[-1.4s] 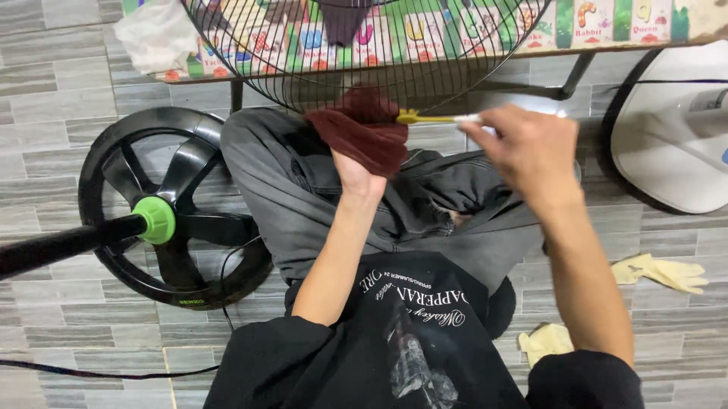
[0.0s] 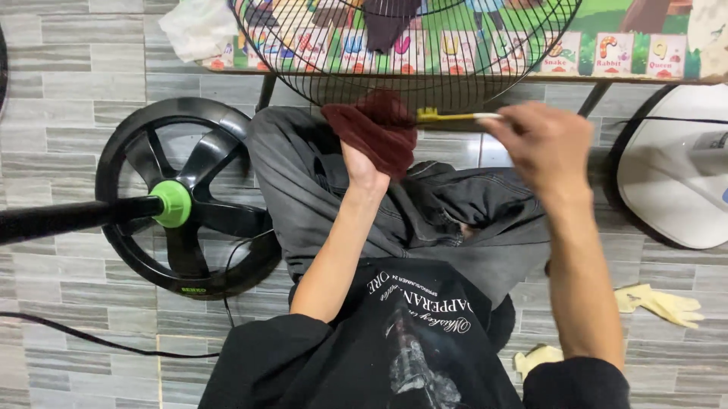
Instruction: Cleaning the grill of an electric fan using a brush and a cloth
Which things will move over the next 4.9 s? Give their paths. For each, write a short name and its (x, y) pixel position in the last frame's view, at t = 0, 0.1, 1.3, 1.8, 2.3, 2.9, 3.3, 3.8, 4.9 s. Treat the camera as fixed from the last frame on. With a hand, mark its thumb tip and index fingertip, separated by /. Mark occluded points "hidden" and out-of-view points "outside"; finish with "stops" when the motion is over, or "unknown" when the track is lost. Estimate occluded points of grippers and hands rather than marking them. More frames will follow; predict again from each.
yellow toothbrush: (461, 116) (415, 114) (435, 120) (436, 128) (483, 94) (465, 157) (442, 128) (467, 120) (443, 124)
maroon cloth: (375, 132) (376, 133) (379, 129) (369, 128) (391, 128) (412, 126) (378, 123) (373, 122) (408, 130)
black wire fan grill: (404, 40) (405, 39) (394, 39) (402, 40) (416, 29) (405, 37) (413, 39) (404, 37) (415, 40)
left hand: (377, 110)/(391, 115) (377, 108)/(392, 113) (376, 113)/(391, 118) (362, 106)/(377, 111) (384, 116)/(401, 123) (389, 114)/(405, 120) (358, 114)/(375, 119) (343, 112)/(365, 94) (368, 116)/(400, 114)
right hand: (485, 120)/(504, 120) (445, 121)/(460, 121) (452, 126)/(470, 127) (456, 137)/(470, 135) (489, 119)/(497, 144) (479, 177)/(486, 185) (466, 136)/(477, 135) (491, 128)/(508, 120) (460, 131)/(481, 130)

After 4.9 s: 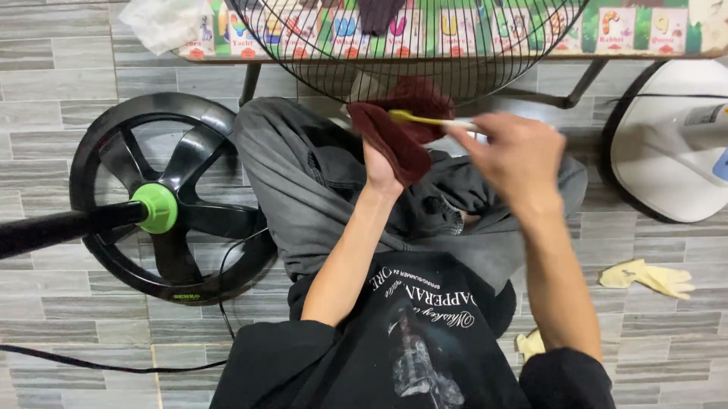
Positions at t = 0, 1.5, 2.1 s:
yellow toothbrush: (435, 122) (452, 104) (446, 106)
left hand: (357, 115)/(390, 112) (342, 104)/(374, 108) (348, 113)/(391, 94)
right hand: (452, 128)/(472, 127) (468, 119)/(486, 125) (467, 117)/(485, 126)

